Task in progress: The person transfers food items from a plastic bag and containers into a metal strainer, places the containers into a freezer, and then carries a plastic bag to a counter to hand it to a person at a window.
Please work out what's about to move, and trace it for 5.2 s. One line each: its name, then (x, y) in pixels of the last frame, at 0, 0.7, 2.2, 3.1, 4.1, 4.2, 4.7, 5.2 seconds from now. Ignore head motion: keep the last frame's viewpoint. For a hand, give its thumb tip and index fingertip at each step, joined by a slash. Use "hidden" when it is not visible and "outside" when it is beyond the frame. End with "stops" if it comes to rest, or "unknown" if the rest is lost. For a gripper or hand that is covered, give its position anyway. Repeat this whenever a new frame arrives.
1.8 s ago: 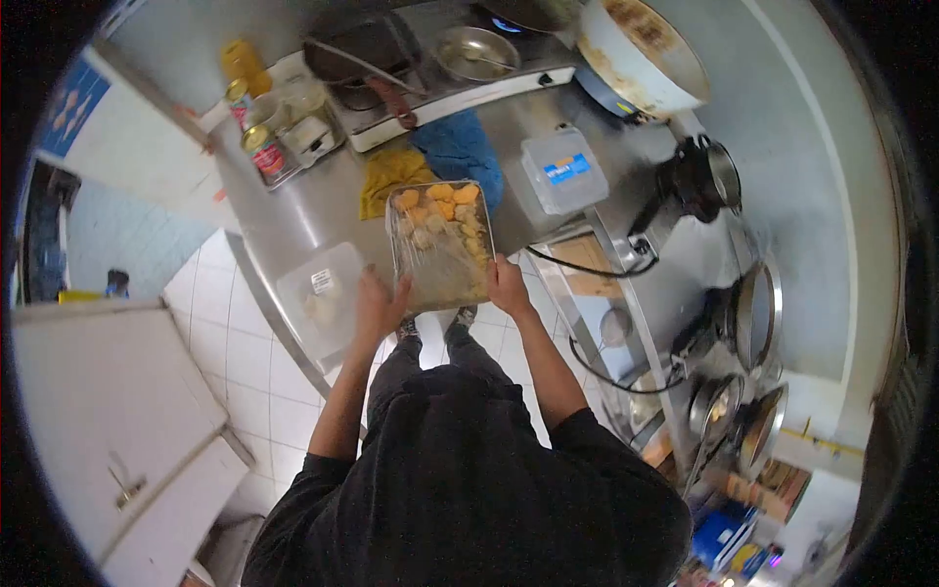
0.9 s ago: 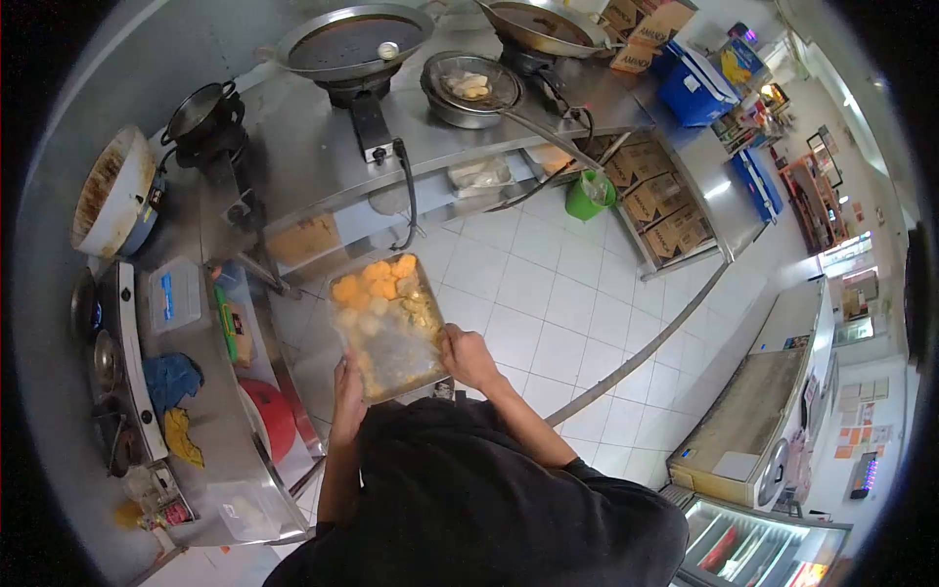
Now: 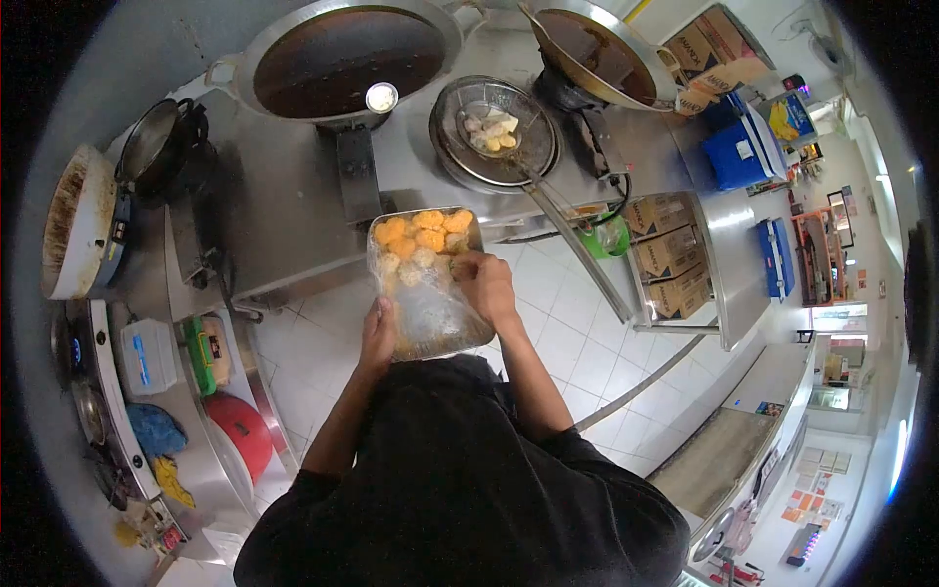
metal food tray with plastic wrap: (428, 283) (444, 222) (444, 219) (450, 209) (441, 231) (437, 234) (425, 241) (387, 242)
yellowish dumpling pieces: (459, 267) (507, 152) (507, 152) (507, 152) (507, 152) (507, 152) (507, 152) hidden
white food ball: hidden hidden hidden hidden (458, 214) (484, 192) (528, 154) (528, 154)
left hand: (385, 298)/(395, 296) (404, 237)/(412, 251) (395, 234)/(406, 237) (400, 212)/(412, 225) (398, 242)/(405, 249) (391, 244)/(402, 250) (383, 258)/(388, 261) (346, 271)/(361, 269)
right hand: (459, 272)/(459, 263) (479, 199)/(479, 192) (451, 227)/(436, 218) (465, 208)/(441, 194) (490, 208)/(483, 197) (508, 178)/(507, 162) (550, 147)/(555, 135) (499, 304)/(510, 289)

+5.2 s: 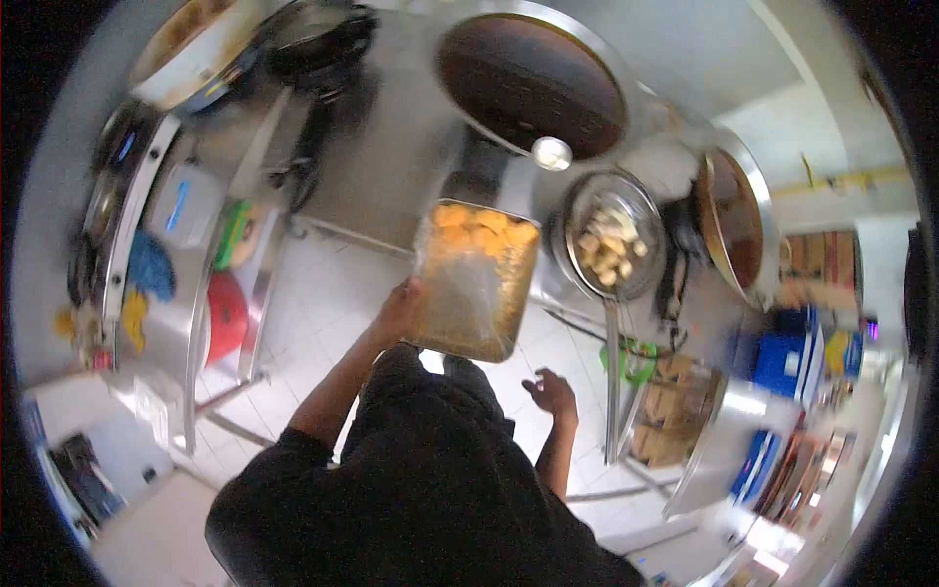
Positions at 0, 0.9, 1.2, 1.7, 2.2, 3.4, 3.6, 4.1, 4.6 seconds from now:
metal food tray with plastic wrap: (472, 280) (212, 388) (181, 347) (164, 347) (181, 350) (219, 569) outside outside outside
clear plastic container with white label: (155, 408) (155, 408) (155, 408) (157, 411) (174, 409) (123, 457) (177, 561) outside outside
left hand: (422, 283)/(433, 284) (203, 424)/(218, 410) (176, 382)/(192, 373) (134, 434)/(139, 441) (150, 430)/(145, 422) (82, 475)/(85, 454) unknown
right hand: (523, 383)/(539, 375) (333, 382)/(341, 367) (246, 363)/(253, 353) (175, 337)/(186, 337) (197, 358)/(208, 349) outside/(222, 581) outside outside outside

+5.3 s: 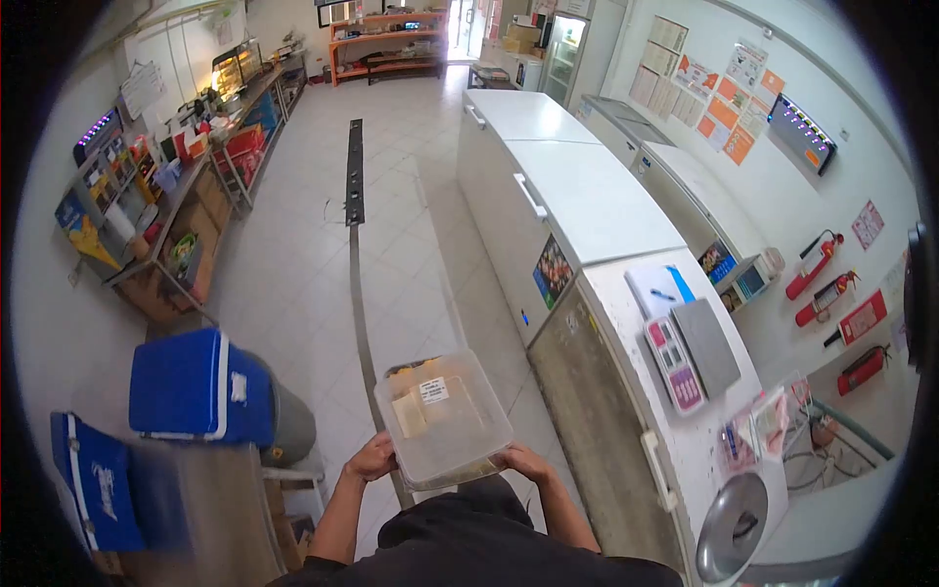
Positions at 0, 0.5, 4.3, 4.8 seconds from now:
metal food tray with plastic wrap: (440, 426) (431, 241) (595, 213) hidden
clear plastic container with white label: (443, 415) (430, 229) (600, 213) hidden
white chest freezer lid: (590, 198) (590, 198) (664, 155) (576, 148)
left hand: (401, 441)/(413, 433) (402, 237)/(407, 234) (617, 209)/(615, 211) (460, 154)/(456, 157)
right hand: (491, 450)/(480, 444) (519, 226)/(522, 224) (658, 90)/(670, 91) (541, 159)/(551, 168)

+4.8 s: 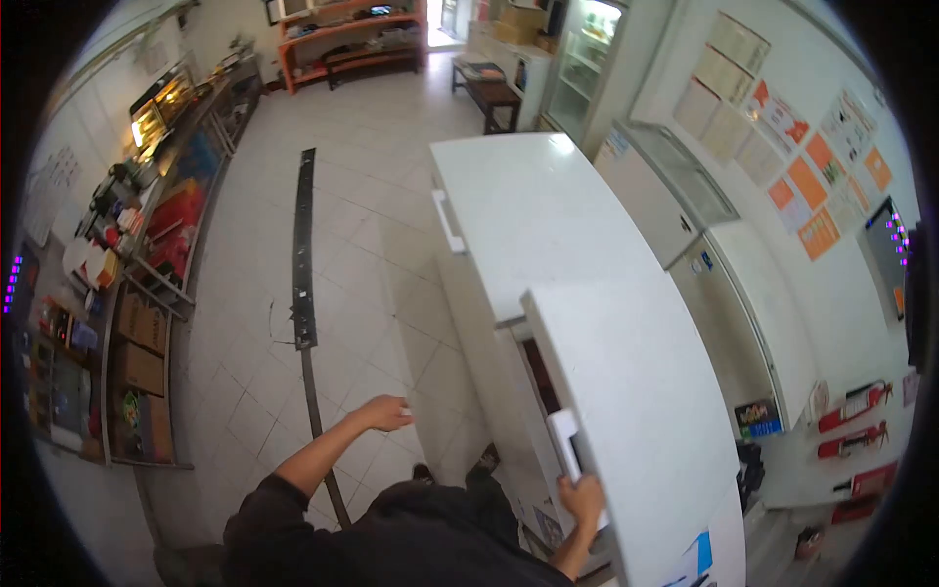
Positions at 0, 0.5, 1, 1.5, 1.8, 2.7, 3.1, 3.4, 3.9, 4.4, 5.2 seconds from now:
white chest freezer lid: (638, 411) (606, 392) (588, 319) hidden hidden hidden hidden hidden hidden hidden hidden
left hand: (415, 424)/(409, 412) (348, 408)/(341, 401) (296, 375)/(293, 383) (294, 253)/(292, 262) (298, 140)/(297, 146) (295, 86)/(295, 88) (318, 24)/(317, 24) (331, 6)/(332, 6) (322, 11)/(324, 10) (293, 43)/(293, 43) (296, 21)/(296, 22)
right hand: (567, 477)/(583, 485) (520, 476)/(534, 482) (455, 346)/(463, 354) (373, 170)/(374, 174) (378, 174)/(381, 177) (337, 80)/(339, 83) (338, 63)/(338, 66) (333, 57)/(333, 59) (327, 53)/(327, 53) (326, 49)/(327, 51) (302, 24)/(303, 25)

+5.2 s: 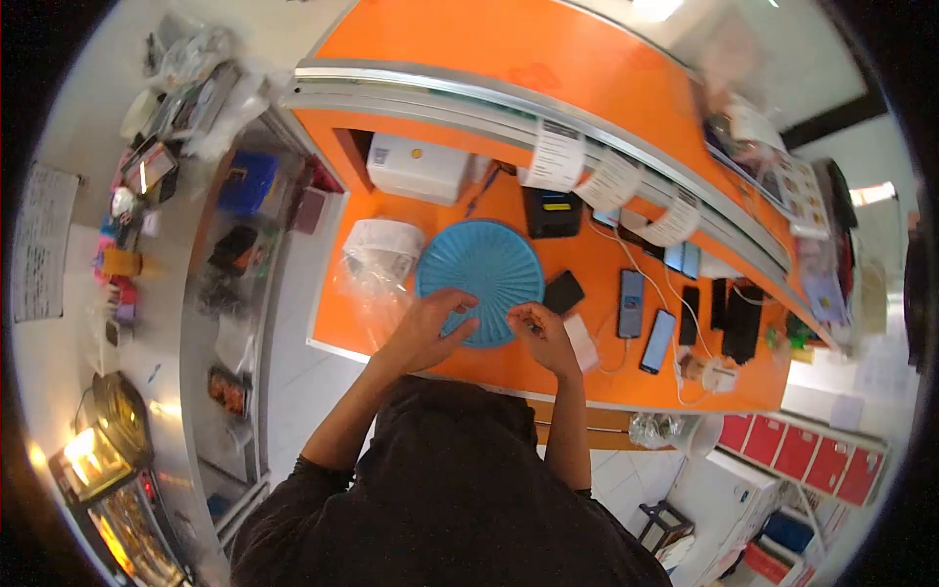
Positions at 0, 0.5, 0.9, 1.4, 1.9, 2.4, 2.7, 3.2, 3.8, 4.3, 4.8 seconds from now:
clear plastic bag with packed order and receipt: (380, 261) (380, 261) (383, 264) (421, 291) (426, 284) (355, 71) outside outside outside hidden hidden
left hand: (470, 321)/(467, 301) (338, 266)/(333, 279) (376, 268)/(352, 253) (420, 323)/(388, 278) (425, 321)/(395, 269) (228, 42)/(285, 56) outside outside outside/(474, 10) (438, 538)/(445, 527) (420, 534)/(418, 527)
right hand: (512, 321)/(511, 316) (438, 231)/(438, 230) (403, 221)/(391, 223) (467, 284)/(453, 267) (475, 291)/(461, 271) (456, 58)/(454, 24) outside outside (663, 195)/(653, 173) (425, 529)/(423, 523) (333, 569)/(331, 565)

